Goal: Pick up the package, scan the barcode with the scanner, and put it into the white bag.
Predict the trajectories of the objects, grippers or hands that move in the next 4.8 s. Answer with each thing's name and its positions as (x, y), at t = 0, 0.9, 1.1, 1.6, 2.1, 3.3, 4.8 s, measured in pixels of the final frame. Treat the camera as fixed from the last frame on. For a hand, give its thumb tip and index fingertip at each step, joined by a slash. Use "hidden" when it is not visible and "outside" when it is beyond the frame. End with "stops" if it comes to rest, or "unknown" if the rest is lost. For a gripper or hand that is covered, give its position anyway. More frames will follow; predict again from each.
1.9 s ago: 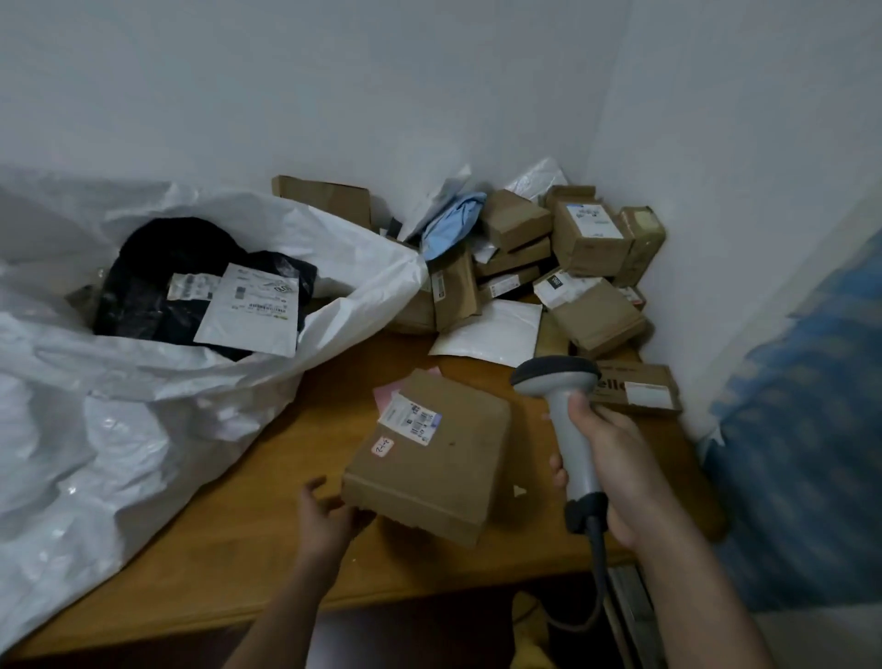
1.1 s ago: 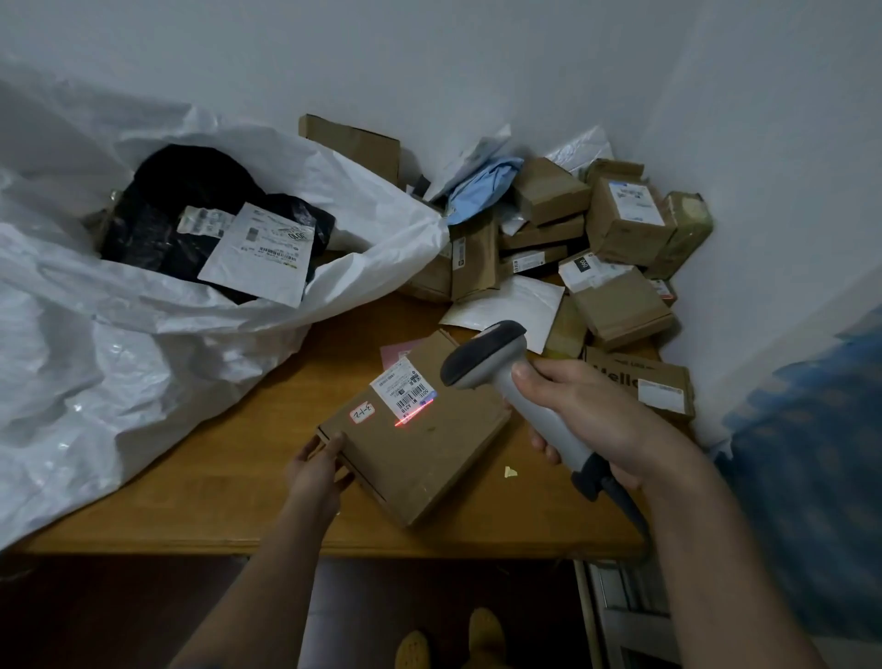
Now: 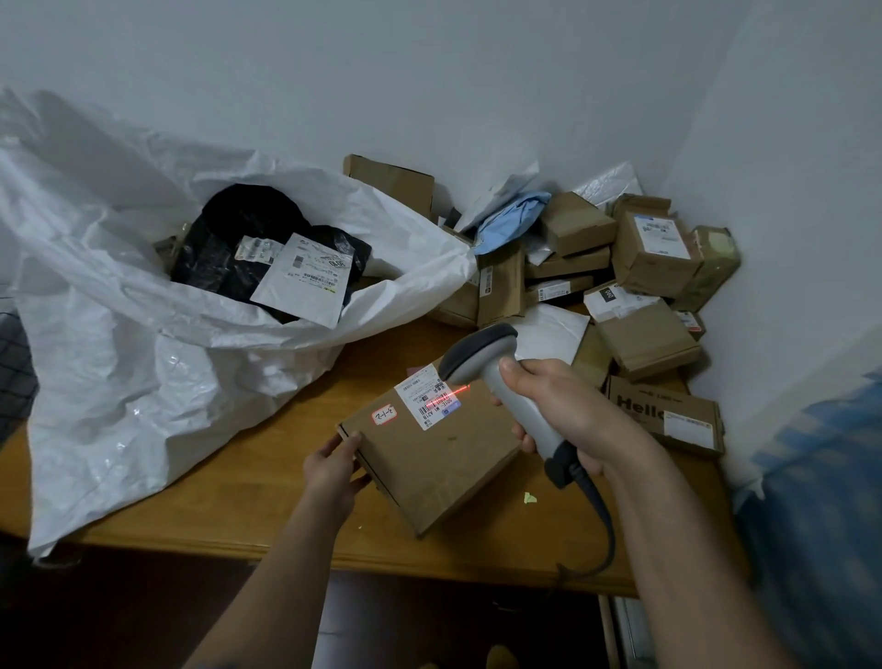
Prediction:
gray barcode scanner: (513, 390) (569, 382) (548, 381) (523, 380) (627, 323) (317, 212) (549, 334)
large flat cardboard box: (434, 444) (434, 445) (434, 447) (436, 446) (453, 369) (277, 211) (203, 246)
pink mailer: (425, 372) (425, 372) (425, 372) (425, 372) hidden hidden (451, 392)
large white woven bag: (193, 331) (193, 331) (193, 331) (193, 331) (193, 331) (150, 307) (276, 293)
left hand: (362, 436)/(345, 436) (364, 440)/(346, 441) (363, 441)/(345, 442) (361, 431)/(346, 433) (341, 337)/(348, 339) (65, 242)/(10, 201) (443, 413)/(401, 419)
right hand: (497, 354)/(485, 380) (558, 338)/(541, 375) (537, 339)/(528, 382) (508, 344)/(497, 373) (585, 303)/(591, 334) (259, 196)/(325, 211) (531, 319)/(532, 333)

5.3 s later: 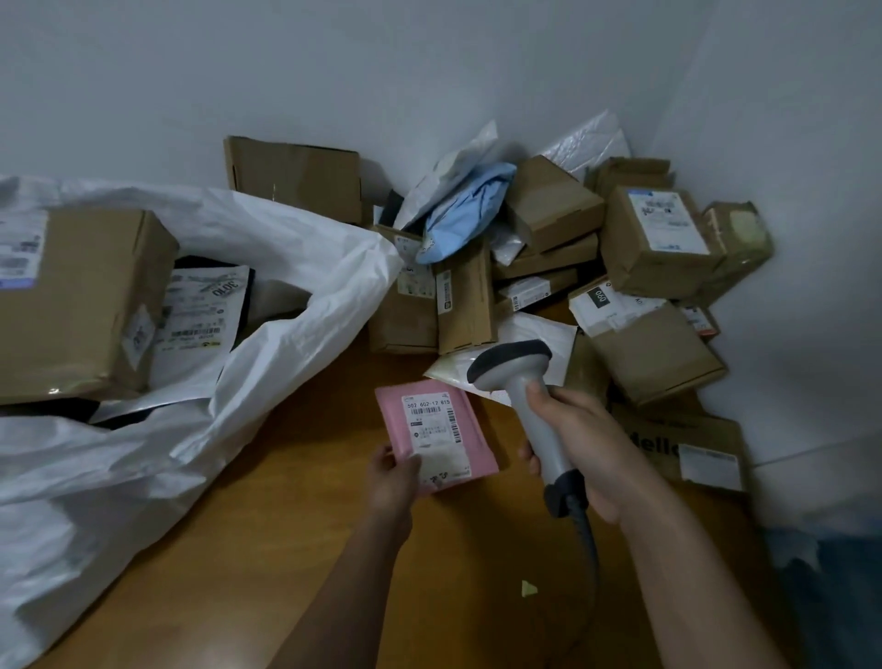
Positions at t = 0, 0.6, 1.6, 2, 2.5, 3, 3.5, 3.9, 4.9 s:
gray barcode scanner: (532, 408) (699, 283) outside (607, 159) (502, 199) (558, 237) (622, 226) (653, 223) (677, 229)
pink mailer: (437, 436) (482, 276) (460, 189) (430, 205) (379, 214) (209, 267) (238, 290) (246, 290) (246, 290)
left hand: (420, 456)/(407, 440) (434, 304)/(430, 288) (431, 243)/(412, 219) (405, 253)/(388, 233) (358, 264)/(337, 242) (199, 301)/(161, 245) (351, 262)/(320, 248) (494, 313)/(470, 293) (455, 321)/(452, 319)
right hand: (522, 378)/(508, 398) (702, 218)/(640, 258) outside/(790, 93) (616, 47)/(540, 157) (492, 106)/(446, 172) (555, 167)/(509, 209) (623, 174)/(592, 209) (655, 171)/(625, 208) (684, 166)/(642, 207)

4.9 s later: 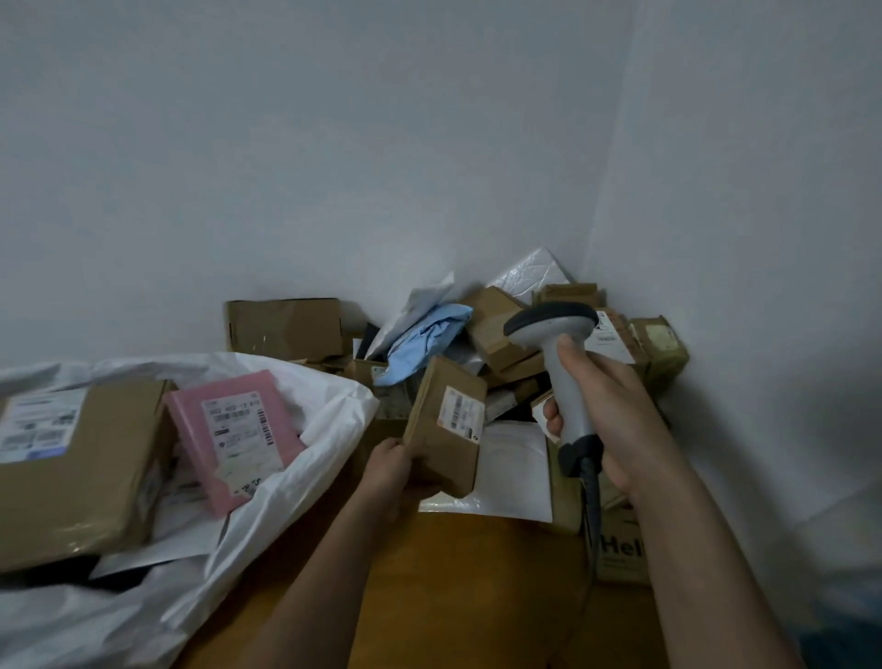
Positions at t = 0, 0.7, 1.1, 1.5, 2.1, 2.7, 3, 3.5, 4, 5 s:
gray barcode scanner: (565, 375) (578, 431) (639, 459) (679, 476) (561, 430) (455, 419) (450, 413) (573, 355) (573, 344) (553, 514)
small flat cardboard box: (445, 426) (429, 408) (392, 393) (395, 391) (399, 387) (98, 407) (66, 461) (87, 449) stops
blue poly mailer: (425, 342) (425, 342) (425, 342) (425, 342) (425, 342) (425, 342) (425, 342) (425, 342) (439, 316) (456, 587)
left hand: (420, 448)/(419, 444) (363, 403)/(353, 402) (319, 398)/(318, 397) (317, 399)/(316, 396) (312, 397)/(312, 396) (150, 439)/(121, 474) (160, 440)/(131, 468) (419, 388)/(408, 377) (427, 353)/(425, 337) (359, 615)/(376, 571)
right hand: (557, 333)/(539, 358) (569, 388)/(543, 415) (637, 400)/(583, 452) (674, 405)/(608, 469) (538, 365)/(511, 407) (433, 367)/(420, 395) (433, 368)/(421, 407) (565, 310)/(547, 346) (571, 310)/(555, 340) (538, 469)/(527, 506)

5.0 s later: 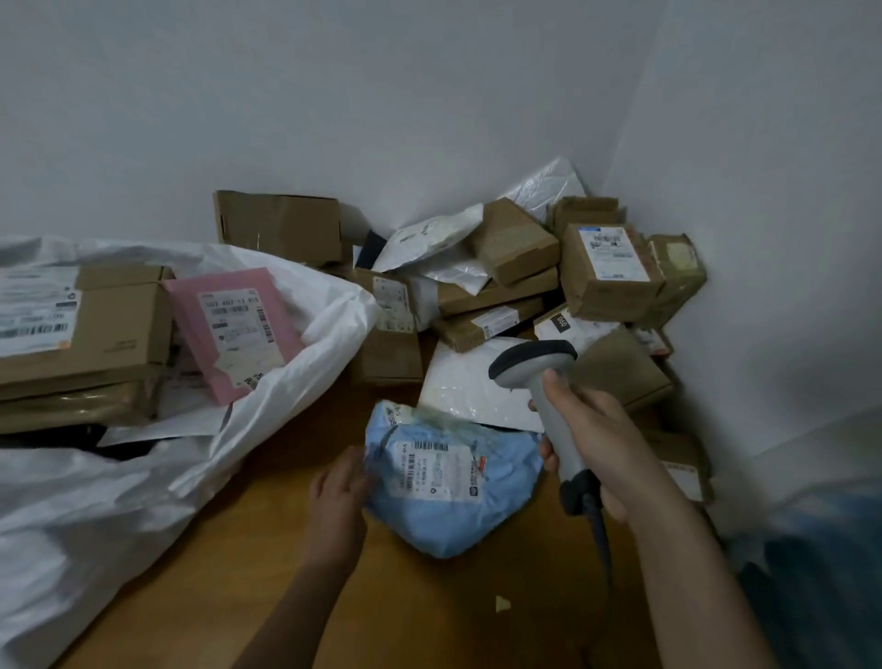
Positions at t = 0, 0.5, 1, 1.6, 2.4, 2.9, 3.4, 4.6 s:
gray barcode scanner: (553, 411) (508, 466) (502, 466) (500, 466) (447, 507) outside outside (262, 344)
blue poly mailer: (449, 477) (429, 481) (436, 491) (429, 507) (417, 531) (387, 551) (379, 545) (63, 325)
left hand: (355, 500)/(372, 463) (426, 512)/(400, 508) (381, 494)/(386, 501) (368, 506)/(372, 509) (345, 529)/(350, 531) (304, 546)/(310, 550) (291, 539)/(298, 538) outside
right hand: (543, 367)/(526, 404) (487, 429)/(483, 465) (485, 424)/(480, 470) (480, 423)/(476, 472) (426, 470)/(432, 515) (372, 635)/outside outside (191, 355)/(270, 326)

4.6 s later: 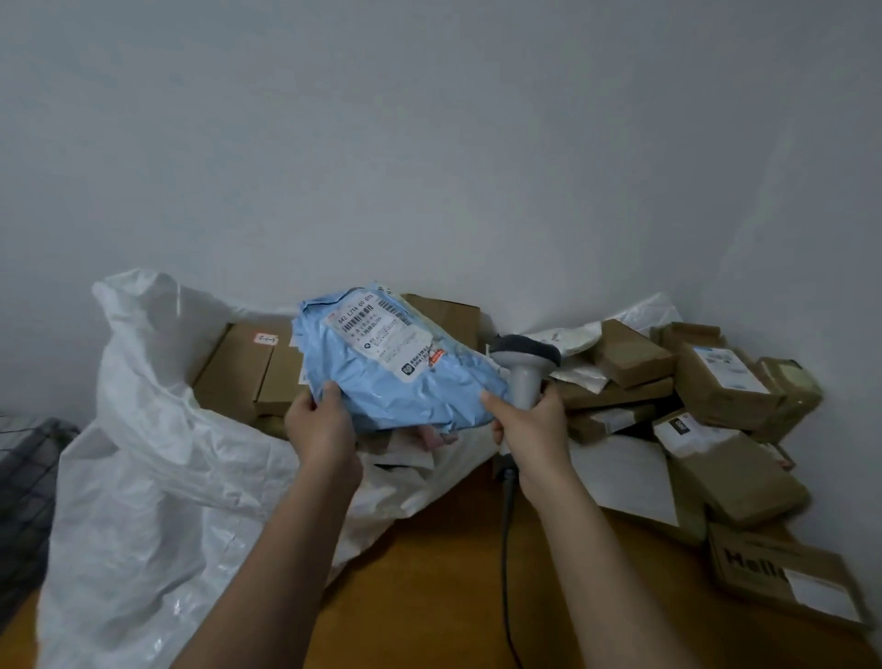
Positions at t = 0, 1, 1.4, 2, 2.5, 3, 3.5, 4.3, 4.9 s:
gray barcode scanner: (521, 389) (524, 389) (490, 353) (414, 299) (322, 272) (340, 286) (348, 288) (355, 310) (337, 248)
blue poly mailer: (393, 361) (323, 384) (298, 388) (281, 383) (251, 394) (205, 380) stops
large white woven bag: (234, 483) (263, 495) (245, 498) (237, 476) (219, 479) (244, 488) (292, 484) (299, 497) (272, 459)
left hand: (333, 385)/(328, 382) (391, 392)/(377, 361) (359, 398)/(348, 364) (290, 393)/(288, 363) (228, 399)/(238, 370) (54, 329)/outside (80, 353)/(65, 366) (131, 363)/(107, 351) (23, 272)/(13, 292)
right hand: (481, 389)/(517, 379) (487, 398)/(517, 407) (458, 368)/(465, 360) (362, 306)/(385, 294) (277, 290)/(297, 272) (292, 295)/(328, 278) (304, 299)/(338, 283) (317, 321)/(353, 305) (289, 255)/(326, 247)

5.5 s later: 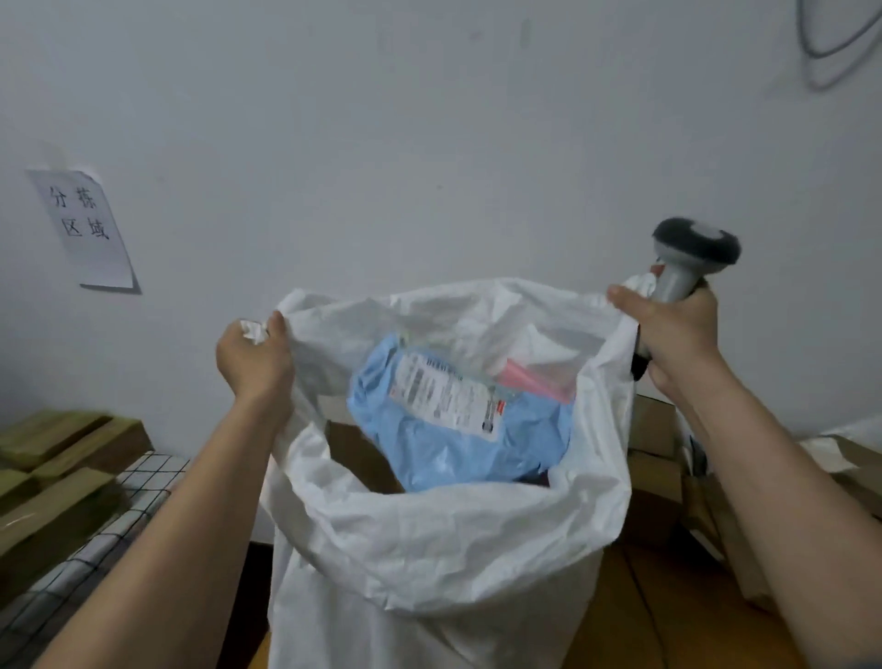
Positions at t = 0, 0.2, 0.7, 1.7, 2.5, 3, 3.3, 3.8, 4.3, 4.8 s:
gray barcode scanner: (678, 280) (738, 210) (667, 287) (651, 287) (787, 383) outside outside outside outside outside
large white woven bag: (448, 503) (437, 456) (438, 507) (440, 496) (485, 549) (375, 516) stops
long taped cardboard box: hidden hidden hidden hidden hidden (769, 543) (769, 543) (773, 538) (795, 543) outside
left hand: (270, 310)/(265, 337) (245, 263)/(238, 295) (274, 332)/(274, 358) (294, 325)/(293, 348) (439, 338)/(406, 289) (834, 468)/(824, 418) outside/(863, 530) (785, 578)/(714, 554) (812, 591)/(760, 563) outside
right hand: (608, 281)/(651, 267) (641, 221)/(695, 206) (598, 292)/(637, 272) (584, 297)/(627, 274) (716, 379)/(757, 361) outside outside outside outside outside

